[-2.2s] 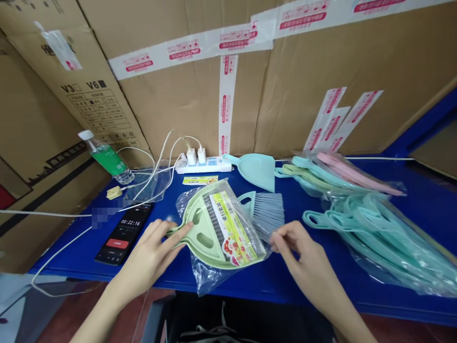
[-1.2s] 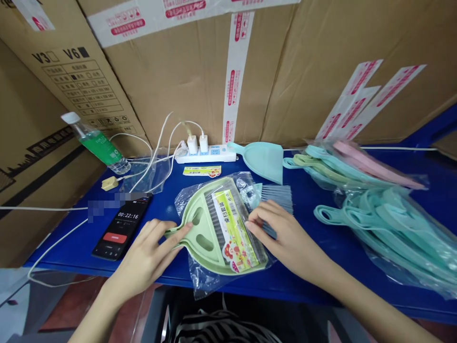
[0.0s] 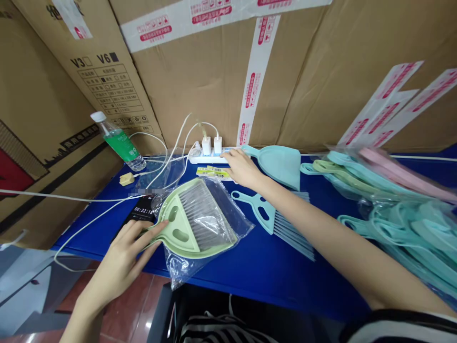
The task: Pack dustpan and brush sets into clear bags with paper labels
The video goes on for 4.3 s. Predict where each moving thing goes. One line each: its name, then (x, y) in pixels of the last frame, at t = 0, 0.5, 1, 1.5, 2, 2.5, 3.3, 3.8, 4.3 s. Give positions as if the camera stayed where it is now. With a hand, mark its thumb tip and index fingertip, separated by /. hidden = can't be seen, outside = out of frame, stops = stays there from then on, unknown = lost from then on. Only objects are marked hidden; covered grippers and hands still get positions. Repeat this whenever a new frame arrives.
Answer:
green dustpan: (194, 222) (204, 215) (222, 214) (244, 217) (261, 199) (264, 193) (262, 199) (260, 156) (278, 159)
green brush with grey bristles: (190, 221) (205, 213) (225, 213) (249, 212) (260, 193) (264, 186) (283, 193) (320, 208) (309, 200)
clear plastic bag: (204, 229) (215, 225) (233, 223) (253, 226) (238, 208) (159, 170) (166, 169) stops
left hand: (155, 241)/(171, 222) (167, 230)/(181, 213) (188, 224)/(200, 211) (198, 217)/(216, 207) (207, 216)/(220, 209) (159, 188)/(166, 174) (242, 207)/(234, 194) (237, 157)/(237, 148) (257, 149)/(263, 148)
right hand: (215, 168)/(214, 161) (243, 190)/(232, 195) (257, 203)/(253, 214) (271, 209)/(276, 222) (290, 193)/(282, 202) (298, 190)/(276, 193) (257, 227)/(261, 227) (283, 212)/(286, 219) (266, 222)/(275, 227)

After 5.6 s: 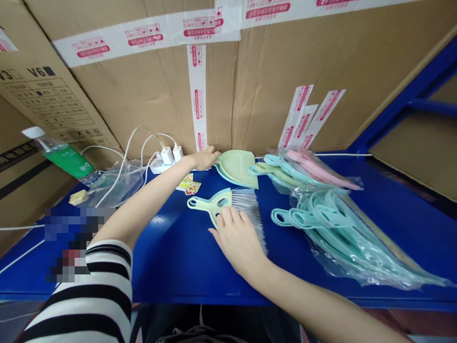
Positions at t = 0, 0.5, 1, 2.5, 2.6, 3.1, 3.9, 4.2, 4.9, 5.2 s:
green brush with grey bristles: (230, 203) (223, 212) stops
light blue dustpan: hidden (346, 221) hidden (189, 211) (190, 212) (193, 216) (162, 202) (127, 216) (175, 218) (192, 220)
light blue brush: hidden (339, 215) hidden (184, 210) (185, 210) (187, 215) (160, 202) (126, 216) (170, 218) (187, 217)
clear plastic bag: hidden (354, 227) hidden (192, 219) (192, 220) (194, 223) (169, 211) (137, 222) (175, 228) (190, 228)
yellow paper label: hidden hidden hidden (198, 206) (199, 206) (202, 212) (227, 186) (190, 181) (177, 184) (170, 186)
right hand: (209, 223)/(217, 224) (204, 229)/(209, 221) (206, 233)/(196, 220) (228, 205)/(218, 197) (223, 206)/(216, 205) (218, 207)/(216, 214) (228, 191)/(223, 168) (190, 182)/(183, 169) (193, 209)/(189, 195) (206, 210)/(204, 205)

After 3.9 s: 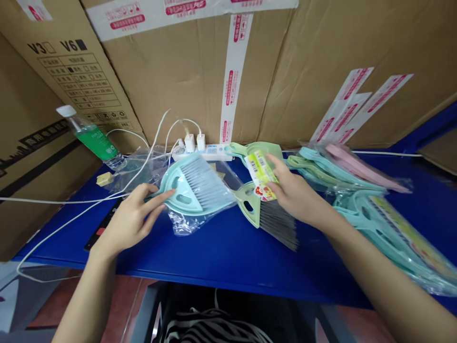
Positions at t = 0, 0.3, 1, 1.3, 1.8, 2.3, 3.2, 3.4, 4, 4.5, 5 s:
light blue dustpan: (194, 187) (159, 198) (208, 204) (226, 207) (230, 199) (258, 174) (246, 194) (254, 188) (256, 150) (270, 155) (266, 155)
light blue brush: (191, 187) (158, 198) (203, 203) (221, 203) (224, 194) (248, 170) (241, 191) (252, 187) (264, 196) stops
clear plastic bag: (204, 195) (170, 204) (213, 213) (228, 215) (237, 212) (162, 158) (142, 167) stops
yellow paper label: (262, 175) (217, 168) (210, 169) (205, 170) stops
left hand: (162, 205)/(176, 191) (125, 225)/(142, 206) (167, 218)/(181, 204) (186, 210)/(201, 200) (203, 219)/(224, 209) (145, 185)/(160, 170) (216, 195)/(218, 174) (230, 198)/(231, 177) (236, 146)/(236, 140) (250, 151)/(252, 147) (240, 153)/(249, 145)
right hand: (264, 180)/(257, 155) (218, 169)/(210, 155) (230, 195)/(222, 182) (244, 197)/(237, 193) (251, 195)/(248, 187) (276, 176)/(272, 168) (271, 190)/(257, 186) (242, 215)/(245, 218) (239, 216)/(249, 207) (240, 221)/(245, 204) (244, 217)/(247, 199)

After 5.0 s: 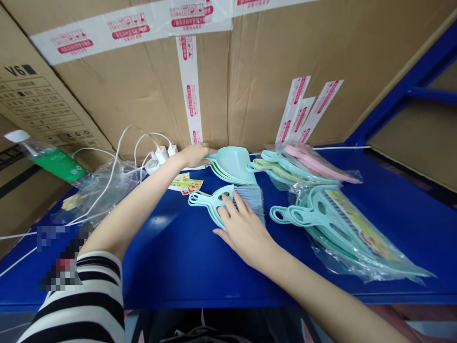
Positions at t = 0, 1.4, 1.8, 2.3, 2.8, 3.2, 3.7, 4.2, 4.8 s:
light blue brush: (230, 202) (223, 217) stops
light blue dustpan: (340, 220) (223, 183) (196, 199) (199, 205) (201, 207) (202, 207) (209, 212) (175, 180) (150, 165)
light blue brush: (332, 216) (218, 182) (190, 198) (191, 204) (194, 206) (195, 206) (201, 211) (172, 182) (147, 166)
clear plastic bag: (347, 226) (232, 189) (197, 209) (199, 214) (201, 215) (197, 215) (199, 221) (172, 190) (144, 170)
yellow paper label: (357, 221) (240, 179) (204, 192) (203, 198) (205, 200) (203, 200) (219, 198) (233, 178) (183, 186)
left hand: (209, 163)/(217, 155) (193, 200)/(209, 186) (158, 217)/(177, 202) (154, 218)/(176, 205) (159, 220)/(177, 208) (158, 220)/(176, 207) (161, 223)/(178, 211) (142, 204)/(154, 189) (121, 195)/(131, 179)
right hand: (213, 229)/(215, 209) (220, 246)/(206, 244) (216, 212)/(214, 221) (241, 199)/(234, 203) (222, 203)/(228, 208) (223, 197)/(225, 211) (222, 208)/(215, 179) (245, 186)/(238, 170) (181, 183)/(182, 175)

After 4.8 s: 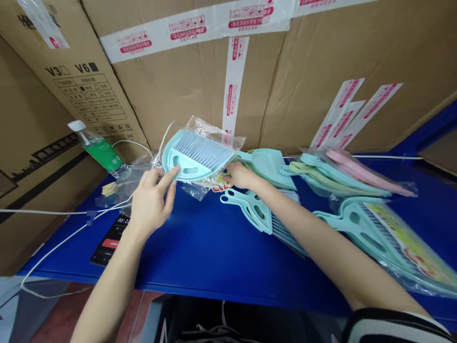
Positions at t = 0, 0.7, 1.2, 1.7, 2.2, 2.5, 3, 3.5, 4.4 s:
light blue dustpan: (194, 157) (243, 200) (244, 197) (258, 177) (251, 188) (246, 200) (248, 194) (226, 158) (271, 163)
light blue brush: (191, 158) (240, 197) (238, 192) (251, 173) (244, 186) (242, 197) (248, 192) (282, 191) (287, 198)
clear plastic bag: (203, 160) (249, 210) (249, 202) (173, 160) (146, 174) stops
yellow paper label: (221, 181) (205, 179) stops
left hand: (174, 182)/(179, 168) (204, 210)/(219, 198) (215, 219)/(234, 214) (159, 190)/(177, 180) (203, 203)/(201, 175) (217, 215)/(217, 193) (224, 215)/(226, 189) (209, 177)/(203, 155) (252, 158)/(259, 152)
right hand: (215, 178)/(215, 171) (264, 183)/(250, 177) (260, 184)/(252, 168) (276, 170)/(272, 155) (266, 178)/(257, 164) (273, 176)/(261, 168) (234, 226)/(239, 223) (256, 210)/(267, 208) (262, 220)/(263, 208)

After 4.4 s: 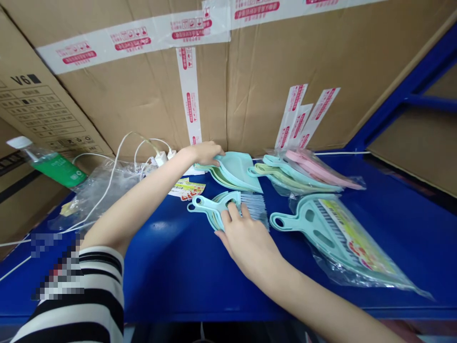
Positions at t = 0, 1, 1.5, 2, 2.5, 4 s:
light blue brush: (236, 207) (245, 227) stops
bagged light blue dustpan and brush set: (338, 233) (338, 233) (351, 233) (227, 182) (183, 201) (193, 209)
yellow paper label: (350, 232) (350, 232) (363, 230) (240, 178) (193, 195) (204, 204)
left hand: (216, 166)/(223, 158) (352, 207)/(346, 194) (307, 221)/(335, 225) (191, 203)/(214, 187) (147, 224)/(166, 208) (153, 229)/(173, 214)
right hand: (221, 230)/(222, 217) (215, 216)/(217, 198) (215, 214)/(207, 196) (184, 278)/(177, 273) (201, 223)/(205, 229) (213, 205)/(219, 214)

